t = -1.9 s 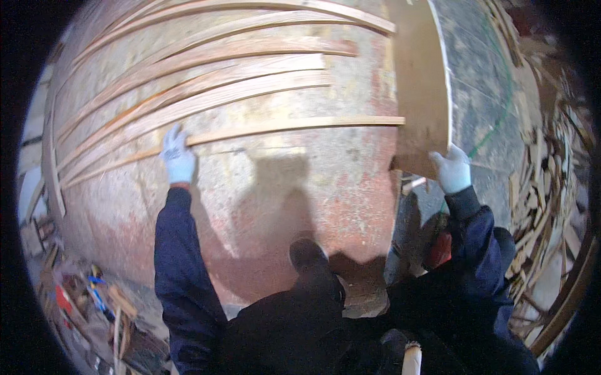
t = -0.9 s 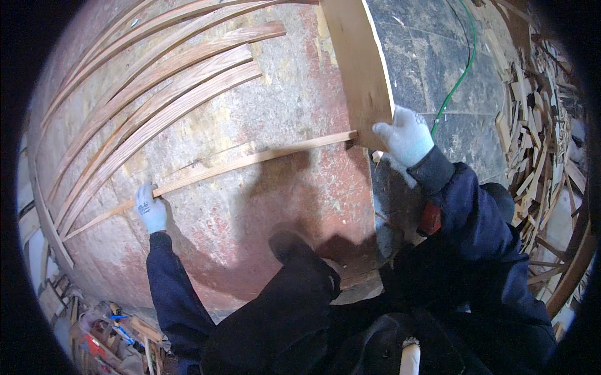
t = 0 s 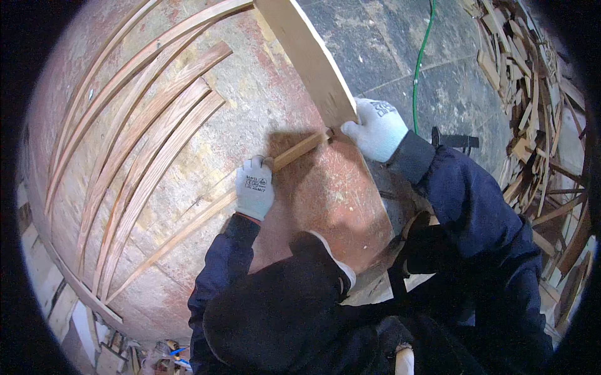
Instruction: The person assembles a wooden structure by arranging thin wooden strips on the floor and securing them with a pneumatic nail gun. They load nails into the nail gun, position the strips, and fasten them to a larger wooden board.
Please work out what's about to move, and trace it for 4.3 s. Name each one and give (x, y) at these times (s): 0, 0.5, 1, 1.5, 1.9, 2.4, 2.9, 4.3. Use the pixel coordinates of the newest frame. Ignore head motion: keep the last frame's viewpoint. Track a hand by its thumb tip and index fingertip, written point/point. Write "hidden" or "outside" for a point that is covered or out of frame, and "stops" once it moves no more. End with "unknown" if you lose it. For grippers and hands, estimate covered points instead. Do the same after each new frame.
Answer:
thin wooden strip: (218, 205) (221, 213) (222, 223) (225, 228) (233, 245) (299, 173) stops
wide plywood board: (308, 61) (320, 76) (323, 79) (328, 76) (328, 66) (333, 46) (291, 34) (306, 79)
left hand: (265, 176)/(265, 162) (275, 173)/(271, 163) (270, 173)/(267, 165) (269, 176)/(266, 170) (265, 184)/(256, 168) (316, 161)/(260, 142) (307, 67)/(293, 70) (305, 71)/(292, 77)
right hand: (345, 124)/(351, 116) (347, 119)/(352, 108) (336, 120)/(340, 107) (341, 119)/(343, 108) (340, 117)/(338, 107) (342, 119)/(336, 114) (341, 133)/(336, 128) (338, 150)/(330, 152)

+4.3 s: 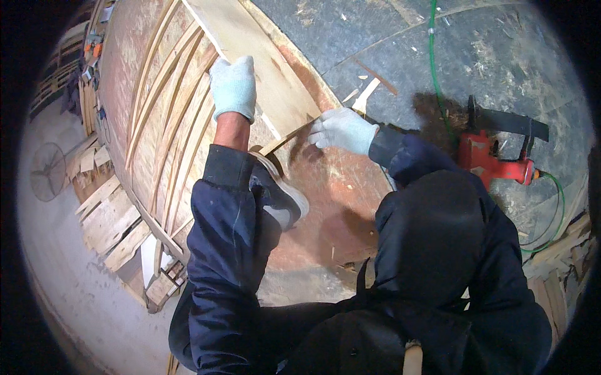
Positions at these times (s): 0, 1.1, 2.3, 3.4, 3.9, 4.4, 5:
wide plywood board: (259, 61) (258, 57) (266, 73) (267, 76) (268, 78) (266, 74) (267, 73)
red pneumatic nail gun: (493, 155) (492, 146) (393, 123) (385, 109) (381, 100) stops
right hand: (320, 123)/(314, 125) (494, 170)/(498, 140) (406, 142)/(410, 144) (398, 116)/(406, 128) (398, 106)/(407, 117) (395, 105)/(405, 115) (395, 105)/(399, 110)

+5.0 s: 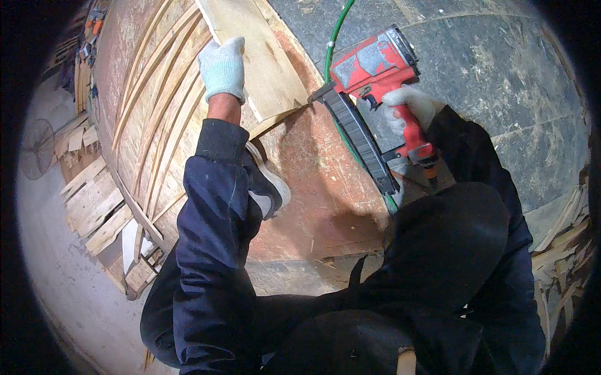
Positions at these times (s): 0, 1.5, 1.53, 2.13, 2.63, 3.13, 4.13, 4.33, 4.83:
wide plywood board: (261, 56) (261, 58) (260, 57) (261, 60) (258, 57) (260, 58) (236, 27) stops
red pneumatic nail gun: (376, 89) (373, 90) (373, 90) (372, 90) (377, 95) (377, 98) (465, 70) (466, 68) (477, 80)
wooden strip with orange edge: (176, 117) (176, 117) (176, 117) (176, 117) (176, 117) (176, 117) (176, 117) (176, 117) (179, 130)
left hand: (239, 38)/(237, 42) (241, 38)/(237, 41) (242, 38)/(237, 40) (240, 38)/(239, 43) (239, 38)/(237, 39) (238, 38)/(237, 43) (166, 193)/(165, 183) (193, 199)/(190, 195) (196, 105)/(189, 101)
right hand: (387, 98)/(391, 104) (389, 98)/(401, 112) (388, 98)/(400, 112) (389, 100)/(399, 114) (389, 104)/(398, 115) (392, 106)/(395, 114) (470, 85)/(471, 83) (470, 82)/(471, 81) (494, 98)/(496, 82)

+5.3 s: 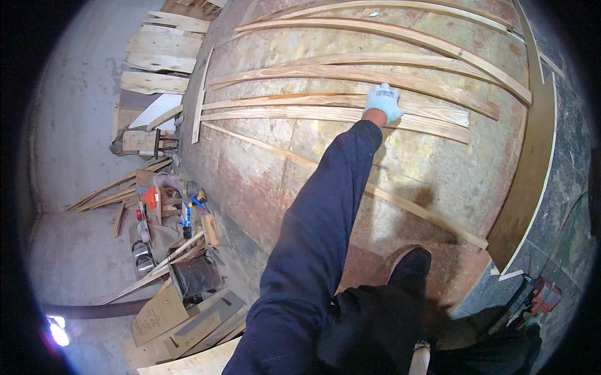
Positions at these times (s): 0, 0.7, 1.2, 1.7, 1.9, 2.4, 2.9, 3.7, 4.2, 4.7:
wooden strip with orange edge: (324, 99) (327, 107) (328, 154) (342, 189) (340, 197) (345, 205) (343, 196) stops
left hand: (403, 111)/(395, 93) (398, 129)/(390, 116) (381, 211)/(385, 196) (390, 264)/(397, 248) (389, 272)/(398, 257) (316, 207)/(331, 203) (331, 200)/(337, 196) (332, 207)/(341, 198) (335, 209)/(343, 196) (332, 203)/(337, 197)
right hand: (527, 308)/(534, 302) (532, 308)/(536, 304) (530, 243)/(523, 243) (488, 292)/(462, 296) (465, 308)/(457, 306) (469, 318)/(475, 303) (471, 315)/(479, 298) (474, 312)/(484, 289) (477, 310)/(487, 288) (476, 303)/(480, 280)

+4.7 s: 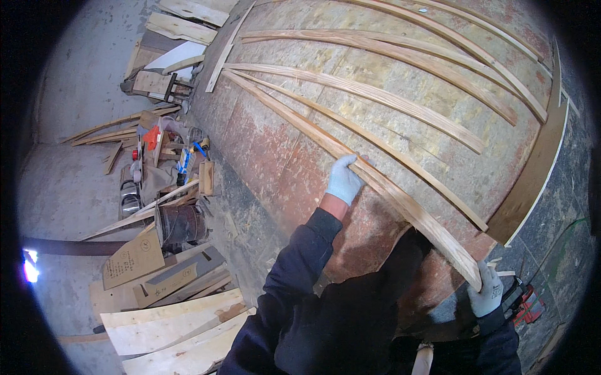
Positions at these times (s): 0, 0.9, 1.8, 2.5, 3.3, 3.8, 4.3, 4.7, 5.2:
wooden strip with orange edge: (355, 162) (380, 160) (395, 166) (426, 171) (437, 179) (442, 183) (445, 184) stops
left hand: (354, 157)/(359, 153) (454, 242)/(472, 221) (467, 242)/(478, 230) (478, 229)/(483, 211) (489, 237)/(489, 215) (492, 235)/(493, 213) (494, 239)/(495, 219) (495, 238)/(494, 220) (495, 242)/(495, 224)
right hand: (474, 287)/(482, 263) (475, 261)/(473, 245) (532, 277)/(531, 266) (501, 325)/(500, 323) (508, 315)/(509, 313) (507, 322)/(506, 320) (503, 324)/(501, 317) (504, 317)/(502, 307) (504, 311)/(500, 304)

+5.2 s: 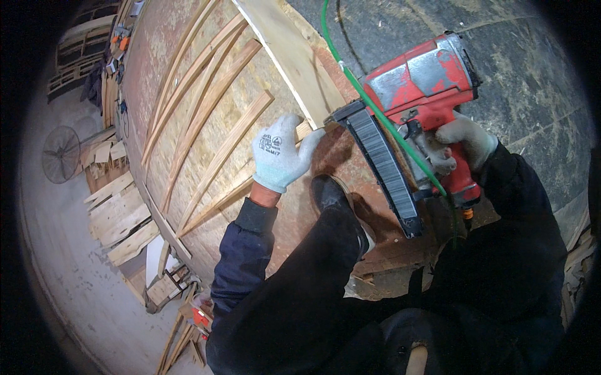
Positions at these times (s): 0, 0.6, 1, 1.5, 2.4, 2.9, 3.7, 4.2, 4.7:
red pneumatic nail gun: (415, 108) (418, 107) (412, 108) (412, 110) (429, 92) (504, 35) outside hidden hidden
wooden strip with orange edge: (242, 176) (240, 179) (227, 192) (227, 192) (227, 194) (231, 190) (248, 200) stops
left hand: (322, 132)/(302, 127) (314, 142)/(293, 110) (278, 160)/(265, 142) (277, 160)/(266, 143) (280, 161)/(268, 147) (285, 159)/(270, 146) (252, 131)/(247, 117) (247, 123)/(248, 115) (253, 131)/(248, 117)
right hand: (441, 135)/(430, 136) (436, 140)/(440, 149) (437, 135)/(423, 137) (440, 139)/(413, 135) (450, 112)/(442, 119) (517, 38)/(511, 38) (263, 60)/(240, 48) (252, 57)/(245, 46) (246, 65)/(249, 51)

